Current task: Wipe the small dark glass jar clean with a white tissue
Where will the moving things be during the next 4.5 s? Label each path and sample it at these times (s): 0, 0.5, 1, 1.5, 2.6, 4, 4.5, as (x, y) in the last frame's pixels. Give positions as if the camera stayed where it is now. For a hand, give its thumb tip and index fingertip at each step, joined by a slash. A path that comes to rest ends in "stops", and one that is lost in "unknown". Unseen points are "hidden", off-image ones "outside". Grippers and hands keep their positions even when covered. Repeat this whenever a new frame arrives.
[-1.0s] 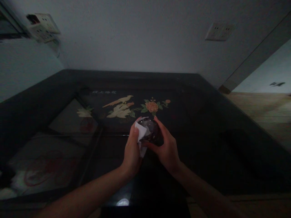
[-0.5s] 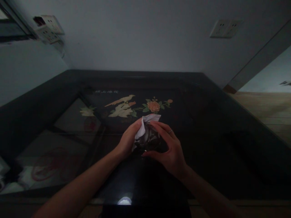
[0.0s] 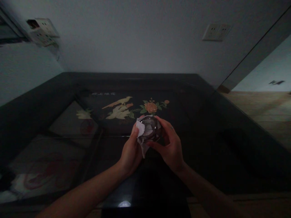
small dark glass jar: (151, 129) (142, 136) (144, 134) (146, 132) (149, 129) hidden (164, 129)
white tissue: (141, 134) (136, 127) (139, 127) (139, 126) (138, 127) (157, 135) (155, 132)
left hand: (140, 125)/(143, 117) (134, 119)/(146, 117) (137, 122)/(144, 116) (136, 122)/(143, 117) (138, 118)/(146, 113) (153, 151)/(166, 132) (151, 141)/(159, 125)
right hand: (146, 142)/(156, 118) (140, 153)/(146, 122) (143, 148)/(149, 121) (146, 145)/(150, 119) (153, 138)/(154, 118) (165, 130)/(158, 123) (171, 126)/(160, 119)

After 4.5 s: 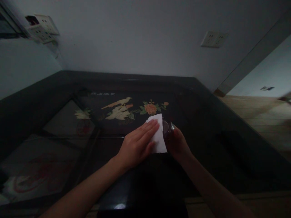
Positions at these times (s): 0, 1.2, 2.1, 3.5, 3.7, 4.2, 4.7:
small dark glass jar: (166, 130) (160, 137) (161, 128) (167, 132) (168, 129) (167, 130) hidden
white tissue: (157, 133) (155, 131) (160, 134) (154, 140) (157, 141) (157, 141) (160, 142)
left hand: (153, 142)/(161, 126) (152, 139)/(156, 119) (155, 149)/(169, 139) (146, 137)/(158, 128) (148, 143)/(161, 134) (149, 142)/(162, 132) (155, 149)/(166, 131)
right hand: (173, 128)/(161, 121) (161, 138)/(155, 125) (172, 127)/(159, 122) (175, 126)/(162, 124) (178, 122)/(163, 122) (176, 123)/(163, 124) unknown

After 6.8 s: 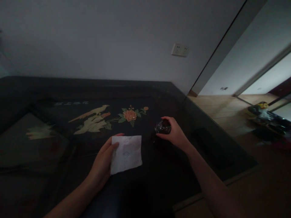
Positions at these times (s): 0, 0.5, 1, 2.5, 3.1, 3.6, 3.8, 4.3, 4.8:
white tissue: (126, 154) (127, 154) (128, 156) (165, 159) (166, 160) (169, 163) (166, 158) (167, 158) (168, 160)
left hand: (120, 144)/(122, 135) (124, 144)/(121, 134) (125, 147)/(122, 131) (158, 160)/(164, 148) (165, 176)/(175, 163) (179, 164)/(183, 161) (175, 177)/(185, 166) (179, 180)/(190, 167) (138, 173)/(139, 183)
right hand: (157, 134)/(161, 119) (156, 136)/(157, 119) (154, 138)/(155, 120) (170, 120)/(169, 122) (172, 151)/(173, 149) (173, 149)/(171, 149) (175, 146)/(172, 147) (173, 132)/(172, 134) (172, 132)/(171, 147)

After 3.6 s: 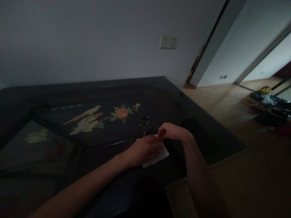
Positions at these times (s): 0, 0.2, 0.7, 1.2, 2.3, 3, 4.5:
left hand: (161, 153)/(167, 150) (161, 165)/(171, 154) (164, 168)/(174, 155) (119, 163)/(121, 171) (109, 192)/(100, 200) (109, 188)/(102, 196) (111, 168)/(114, 174)
right hand: (161, 141)/(159, 141) (162, 138)/(160, 139) (161, 125)/(160, 127) (142, 122)/(146, 137) (101, 174)/(115, 182) (98, 177)/(115, 181) (103, 163)/(116, 174)

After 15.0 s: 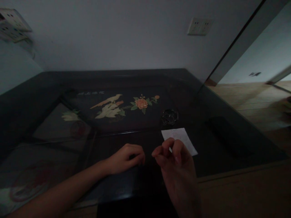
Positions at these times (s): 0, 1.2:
left hand: (145, 156)/(142, 165) (141, 144)/(140, 154)
right hand: (156, 158)/(177, 167) (152, 168)/(146, 158)

